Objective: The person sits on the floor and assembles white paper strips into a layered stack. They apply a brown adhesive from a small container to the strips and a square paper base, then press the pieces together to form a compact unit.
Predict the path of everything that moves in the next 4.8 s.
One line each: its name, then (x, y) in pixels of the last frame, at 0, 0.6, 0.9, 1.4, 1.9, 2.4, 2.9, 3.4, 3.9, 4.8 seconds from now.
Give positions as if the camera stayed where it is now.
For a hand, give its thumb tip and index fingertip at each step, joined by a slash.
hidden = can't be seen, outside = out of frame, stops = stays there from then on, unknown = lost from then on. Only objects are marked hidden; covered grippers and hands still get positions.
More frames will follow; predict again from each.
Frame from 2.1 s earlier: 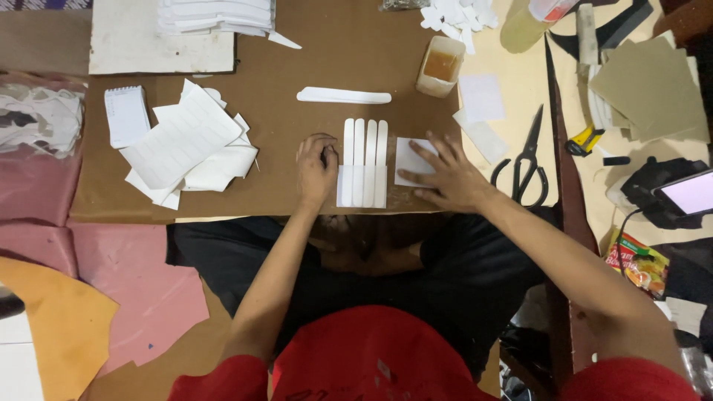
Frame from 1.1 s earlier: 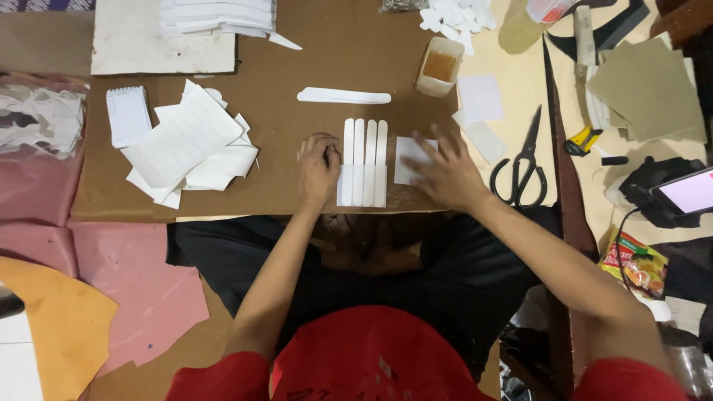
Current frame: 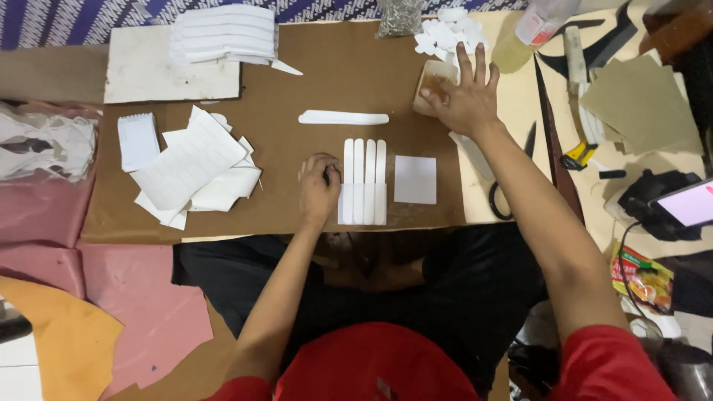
left hand: (332, 172)/(336, 165) (331, 171)/(335, 164) (331, 169)/(336, 164) (332, 169)/(338, 165) (334, 170)/(338, 164) (334, 171)/(339, 165) (334, 171)/(339, 166) (328, 167)/(334, 159) (396, 156)/(385, 159) (397, 166)/(395, 169)
right hand: (427, 90)/(439, 77) (441, 99)/(442, 98) (424, 162)/(422, 163) (430, 173)/(421, 163) (426, 196)/(415, 179) (414, 211)/(414, 181) (407, 219)/(410, 196) (404, 225)/(412, 203) (449, 211)/(460, 177) (437, 205)/(441, 185)

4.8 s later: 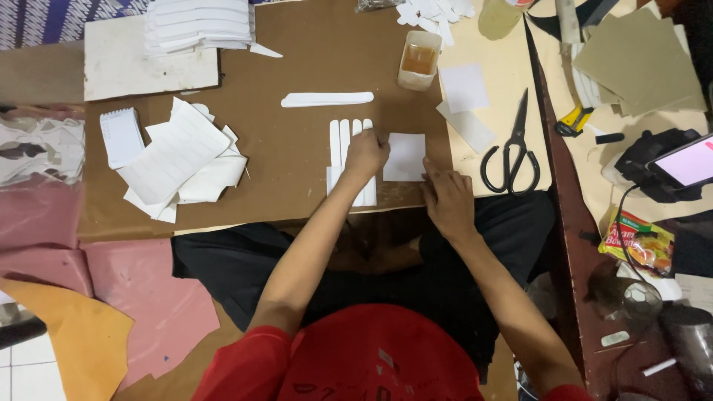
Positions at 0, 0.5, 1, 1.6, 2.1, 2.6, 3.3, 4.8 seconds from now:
white paper square: (404, 157) (409, 145) (385, 149) (351, 135) (348, 152) (349, 143) (351, 142) (355, 137)
left hand: (382, 145)/(381, 148) (392, 127)/(393, 131) (353, 130)/(363, 134) (331, 143)/(330, 138) (331, 154)/(324, 149) (328, 144)/(322, 141) (329, 143)/(322, 140) (347, 145)/(341, 119)
right hand: (423, 182)/(424, 161) (417, 176)/(437, 149) (410, 163)/(423, 142) (381, 144)/(402, 110) (367, 151)/(393, 132) (369, 141)/(392, 122) (372, 140)/(392, 127) (342, 160)/(350, 127)

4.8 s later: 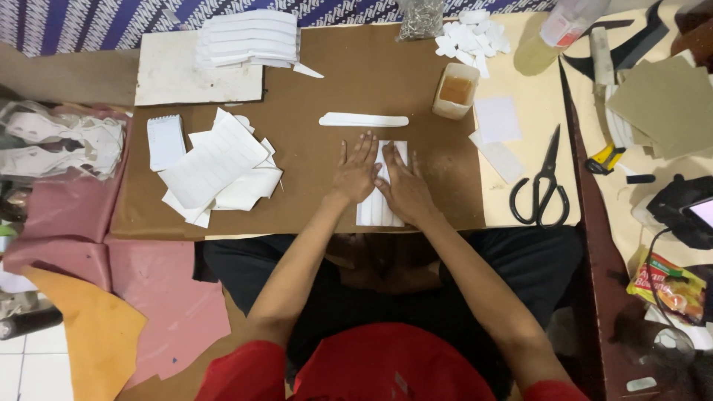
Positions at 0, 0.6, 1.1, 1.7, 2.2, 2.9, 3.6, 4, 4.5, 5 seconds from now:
panel of four white strips on paper base: (380, 192) (380, 192) (380, 192) (387, 183) (386, 184) (396, 180) (416, 184) (416, 184) (420, 180) (385, 168)
white paper square: (385, 158) (385, 158) (385, 158) (388, 158) (387, 160) (394, 157) (410, 151) (410, 151) (412, 156) (354, 154)
left hand: (379, 164)/(376, 139) (380, 165)/(373, 133) (382, 149)/(377, 139) (377, 159)/(376, 136) (385, 160)/(381, 145) (395, 218)/(401, 202) (410, 170)/(412, 141) (401, 149)/(405, 124) (408, 155)/(404, 139) (290, 170)/(335, 147)
right hand: (376, 179)/(386, 148) (408, 152)/(416, 133) (429, 162)/(448, 142) (421, 168)/(437, 147) (431, 170)/(448, 149) (438, 167)/(450, 150) (398, 209)/(416, 177) (372, 230)/(387, 185) (403, 195)/(458, 162) (410, 185)/(446, 144)

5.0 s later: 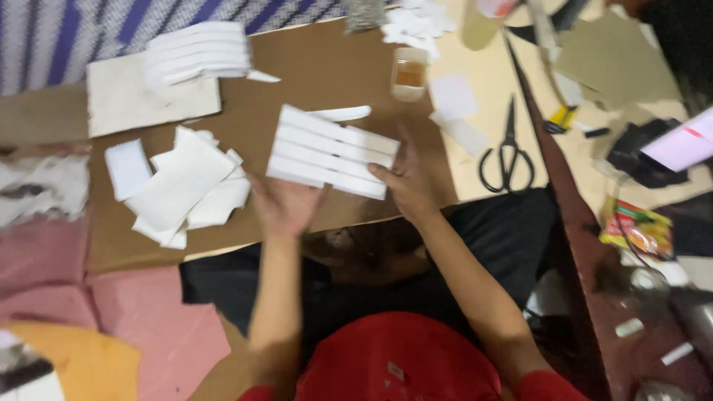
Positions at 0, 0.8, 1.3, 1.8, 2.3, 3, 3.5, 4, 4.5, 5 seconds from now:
panel of four white strips on paper base: (332, 154) (294, 166) (206, 59) (193, 49) (186, 44) (171, 44) stops
white paper square: (303, 146) (271, 168) (181, 65) (174, 53) (164, 47) (149, 47) stops
small plastic container of brown glue: (409, 74) (409, 74) (409, 74) (409, 74) (409, 74) (409, 74) (409, 74) (406, 82) (402, 100) (404, 97)
left hand: (245, 172)/(288, 144) (316, 174)/(295, 165) (230, 70)/(209, 60) (214, 58)/(206, 74) (205, 57)/(208, 68) (215, 64)/(226, 72) (387, 122)/(375, 107) (417, 113)/(394, 59) (409, 128)/(393, 76) (396, 127)/(388, 78)
right hand: (366, 169)/(396, 124) (370, 163)/(398, 135) (376, 166)/(386, 151) (372, 166)/(377, 150) (374, 171)/(377, 161) (380, 170)/(389, 157) (436, 125)/(433, 110) (423, 101)/(433, 94) (406, 139)/(410, 106) (417, 137)/(418, 110)

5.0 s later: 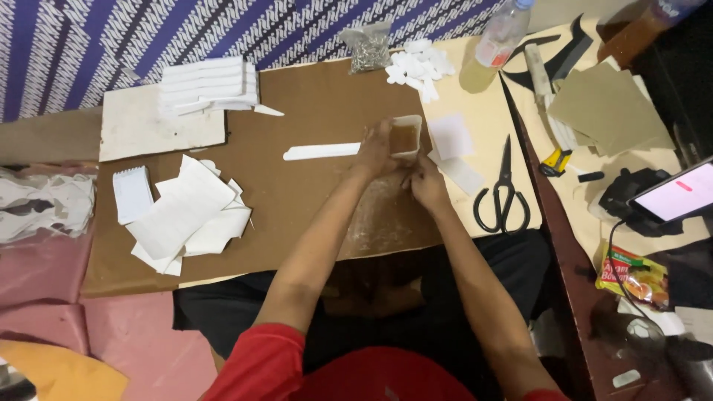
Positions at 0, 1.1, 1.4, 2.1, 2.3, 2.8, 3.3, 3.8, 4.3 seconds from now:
left hand: (397, 165)/(391, 120) (402, 165)/(388, 118) (397, 164)/(386, 126) (386, 161)/(384, 126) (390, 163)/(386, 125) (388, 163)/(384, 125) (389, 164)/(382, 123) (394, 167)/(358, 133) (414, 187)/(404, 183)
right hand: (416, 175)/(417, 150) (414, 169)/(408, 150) (411, 178)/(404, 159) (404, 183)/(409, 146) (408, 192)/(406, 150) (430, 179)/(419, 163) (414, 181)/(409, 168) (415, 187)/(415, 192) (401, 210)/(409, 185)

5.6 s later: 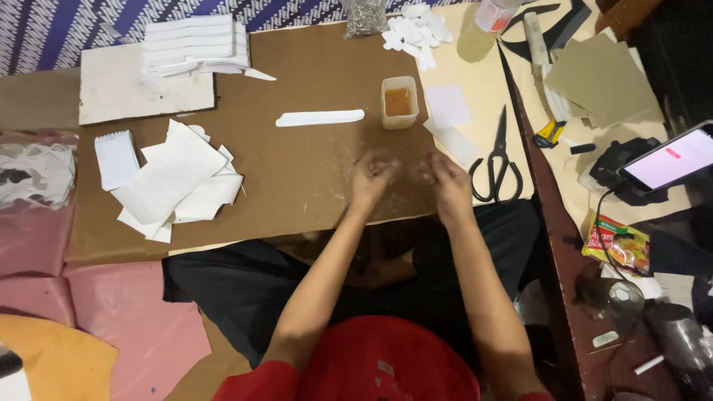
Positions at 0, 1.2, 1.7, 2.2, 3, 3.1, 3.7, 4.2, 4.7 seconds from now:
white paper square: (448, 105) (397, 167) (381, 161) (370, 178) (382, 178) (384, 180) (395, 170) (438, 124) (439, 122)
white paper square: hidden hidden hidden hidden (367, 160) (367, 164) (358, 172) (330, 165) (348, 194)
left hand: (394, 166)/(380, 154) (378, 173)/(376, 169) (370, 174)/(369, 169) (379, 177)/(378, 172) (386, 167)/(383, 172) (378, 173)/(379, 169) (338, 167)/(347, 161) (316, 180)/(319, 169) (327, 193)/(342, 179)
right hand: (436, 156)/(431, 152) (380, 191)/(396, 156) (378, 184)/(379, 168) (376, 177)/(380, 174) (392, 168)/(396, 170) (396, 170)/(395, 174) (417, 159)/(409, 162) (439, 138)/(447, 146) (378, 159)/(396, 145)

